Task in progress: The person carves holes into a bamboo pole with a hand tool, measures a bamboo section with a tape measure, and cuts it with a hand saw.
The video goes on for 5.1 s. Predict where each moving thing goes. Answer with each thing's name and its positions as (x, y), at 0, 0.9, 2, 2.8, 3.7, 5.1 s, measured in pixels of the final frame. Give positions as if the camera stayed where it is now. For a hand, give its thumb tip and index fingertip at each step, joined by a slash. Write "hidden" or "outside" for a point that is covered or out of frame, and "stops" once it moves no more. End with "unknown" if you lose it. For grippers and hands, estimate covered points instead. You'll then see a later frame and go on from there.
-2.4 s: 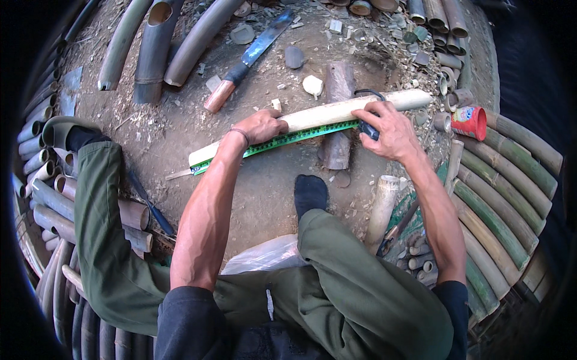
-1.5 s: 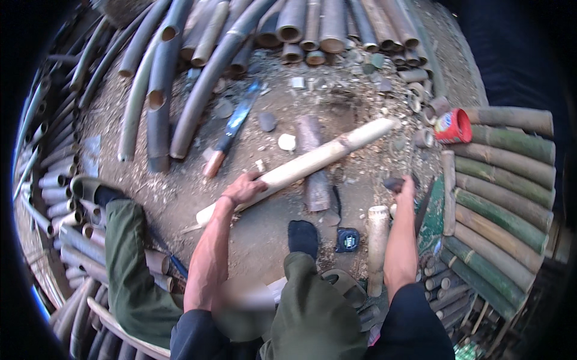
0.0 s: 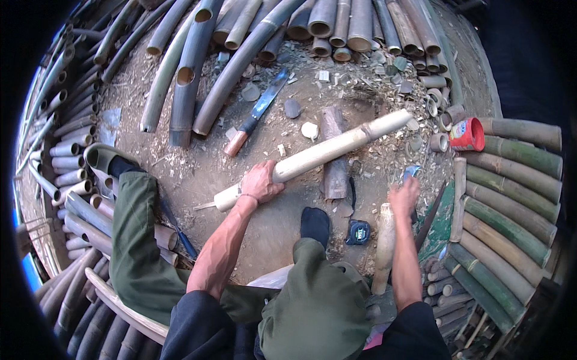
long half-shaved green bamboo pole: (311, 158) (346, 169) (382, 161) (379, 152) (378, 154) (372, 151)
hand saw: (429, 220) (429, 220) (472, 233) (382, 215) (375, 186) (372, 195)
left hand: (286, 186)/(276, 166) (382, 162)/(382, 166) (373, 176)/(376, 150) (373, 149)/(347, 143) (371, 150)/(347, 146) (353, 141)/(345, 143)
right hand: (390, 186)/(407, 176) (404, 236)/(419, 227) (455, 295)/(470, 282) (391, 270)/(405, 251) (387, 230)/(398, 213) (383, 238)/(396, 221)

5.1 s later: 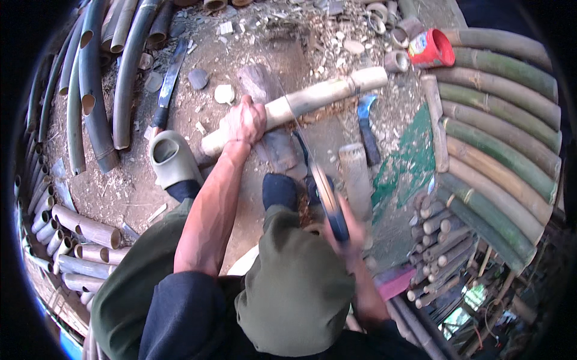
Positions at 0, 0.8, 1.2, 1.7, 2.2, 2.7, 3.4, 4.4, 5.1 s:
long half-shaved green bamboo pole: (292, 106) (304, 109) (294, 105) (313, 96) (311, 101) (314, 101) (302, 100) (302, 103) (281, 129)
hand saw: (309, 160) (309, 125) (313, 157) (310, 95) (331, 145) (320, 107) (332, 167) (337, 165) (352, 149)
left hand: (261, 103)/(254, 108) (268, 105)/(259, 108) (265, 102)/(255, 106) (351, 94)/(335, 74) (352, 97)/(335, 85) (356, 95)/(337, 83) (350, 94)/(333, 85) (341, 99)/(326, 87) (349, 32)/(322, 6)
right hand: (328, 220)/(342, 195) (324, 193)/(337, 167) (337, 217)/(346, 192) (332, 168)/(341, 132) (353, 226)/(367, 195) (340, 186)/(351, 156) (355, 231)/(365, 203) (361, 228)/(369, 200) (365, 221)/(378, 195)

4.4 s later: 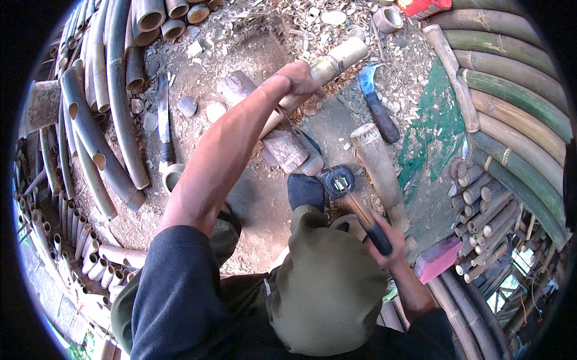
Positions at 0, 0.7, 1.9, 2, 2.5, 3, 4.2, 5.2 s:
long half-shaved green bamboo pole: (285, 108) (243, 167) (186, 184) (206, 183) (217, 191) (230, 175) (236, 145) (241, 146)
hand saw: (329, 173) (335, 157) hidden hidden (362, 203) (351, 193) (293, 182) (316, 204)
left hand: (318, 94)/(301, 84) (264, 32)/(226, 18) (200, 199)/(177, 169) (213, 203)/(195, 169) (255, 167)/(237, 138) (284, 147)/(264, 119) (259, 129)/(229, 132) (261, 131)/(231, 135)

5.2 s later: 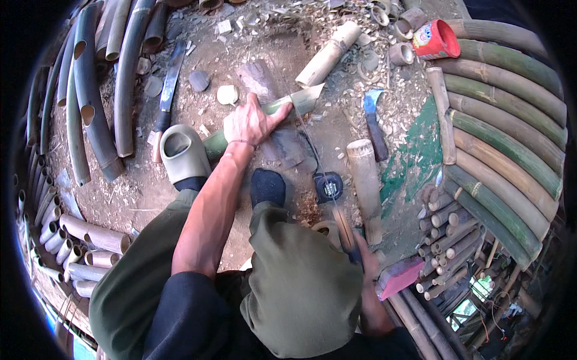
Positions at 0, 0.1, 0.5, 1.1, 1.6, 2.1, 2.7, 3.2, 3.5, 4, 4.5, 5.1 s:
long half-shaved green bamboo pole: (261, 117) (264, 113) (256, 113) (261, 110) (269, 111) (267, 108) (268, 108) (264, 111) (277, 105) (275, 105) (265, 107) (265, 104)
hand saw: (326, 184) (335, 199) (325, 187) (326, 176) (323, 160) (311, 128) (314, 129) (325, 167) (317, 118) (313, 108) (306, 119) (331, 168)
left hand: (289, 105)/(253, 105) (292, 102)/(254, 101) (285, 103)/(250, 101) (291, 102)/(256, 101) (290, 101)/(255, 100) (293, 97)/(259, 97) (294, 101)/(259, 100) (291, 98)/(260, 99) (295, 95)/(260, 94) (298, 93)/(265, 92) (289, 96)/(258, 98) (290, 92)/(257, 93)
right hand: (342, 252)/(353, 228) (351, 271)/(361, 252) (342, 251)/(353, 227) (346, 240)/(357, 216) (337, 222)/(347, 194) (333, 196)/(344, 165) (338, 206)/(350, 177) (345, 235)/(359, 205) (331, 190)/(343, 158) (331, 174)/(343, 142) (329, 188)/(338, 161) (355, 233)/(364, 209)

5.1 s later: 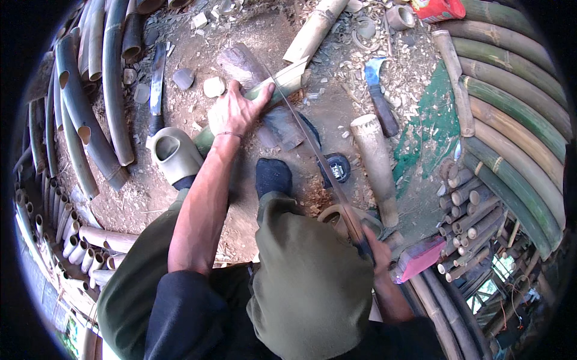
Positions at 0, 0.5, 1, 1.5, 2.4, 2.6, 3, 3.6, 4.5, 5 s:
long half-shaved green bamboo pole: (246, 103) (251, 100) (245, 100) (249, 94) (261, 85) (247, 84) (233, 85) (235, 94) (265, 71) (265, 71)
hand saw: (325, 166) (329, 165) (326, 166) (332, 165) (324, 143) (323, 144) (326, 154) (298, 103) (410, 153) (394, 131)
short bamboo section with node: (315, 29) (315, 29) (315, 29) (315, 29) (315, 29) (315, 29) (315, 29) (315, 29) outside (387, 91)
small angled bamboo offcut: hidden hidden hidden hidden hidden hidden (358, 53) (358, 53) (365, 15) (358, 27)
left hand: (271, 86)/(238, 91) (273, 82)/(237, 86) (270, 88)/(240, 93) (273, 83)/(240, 88) (294, 60)/(283, 48) (294, 56)/(282, 44) (261, 77)/(237, 46) (248, 99)/(238, 71) (318, 15)/outside (379, 172)/(362, 125)
right hand: (354, 238)/(363, 213) (358, 245)/(368, 218) (352, 230)/(360, 205) (365, 233)/(370, 209) (373, 224)/(379, 193) (383, 223)/(390, 192) (382, 244)/(390, 210) (351, 182)/(361, 147) (413, 236)/(429, 219) (396, 213)/(392, 180)

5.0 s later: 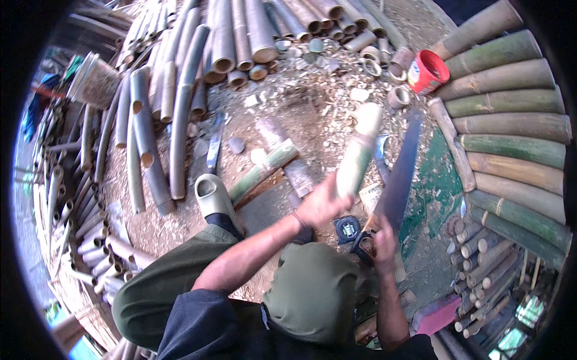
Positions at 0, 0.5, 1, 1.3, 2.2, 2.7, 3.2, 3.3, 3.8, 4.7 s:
long half-shaved green bamboo pole: (262, 171) (239, 184) (259, 174) (264, 180) (264, 180) (264, 180) (264, 180) (264, 180) (265, 172) (282, 161)
hand saw: (394, 193) (398, 185) (398, 185) (398, 185) (398, 185) (422, 158) (332, 183) (315, 160) (372, 178) (339, 201)
short bamboo section with node: (358, 153) (351, 214) (294, 184) (226, 181) (209, 204) (211, 196) (222, 177) (221, 179) (207, 171) (207, 171)
left hand: (354, 196)/(347, 175) (244, 171)/(237, 165) (236, 179)/(249, 183) (244, 197)/(232, 176) (219, 196)/(221, 186) (223, 189)/(223, 177) (239, 181)/(234, 159) (238, 182)/(233, 161) (274, 178)/(263, 156) (276, 154)/(261, 160)
right hand: (378, 233)/(377, 215) (359, 220)/(346, 221) (298, 207)/(316, 175) (285, 231)/(297, 197) (310, 285)/(321, 265) (304, 293)/(314, 272) (295, 252)/(300, 230) (287, 229)/(292, 207) (350, 263)/(365, 239) (320, 243)/(322, 219)

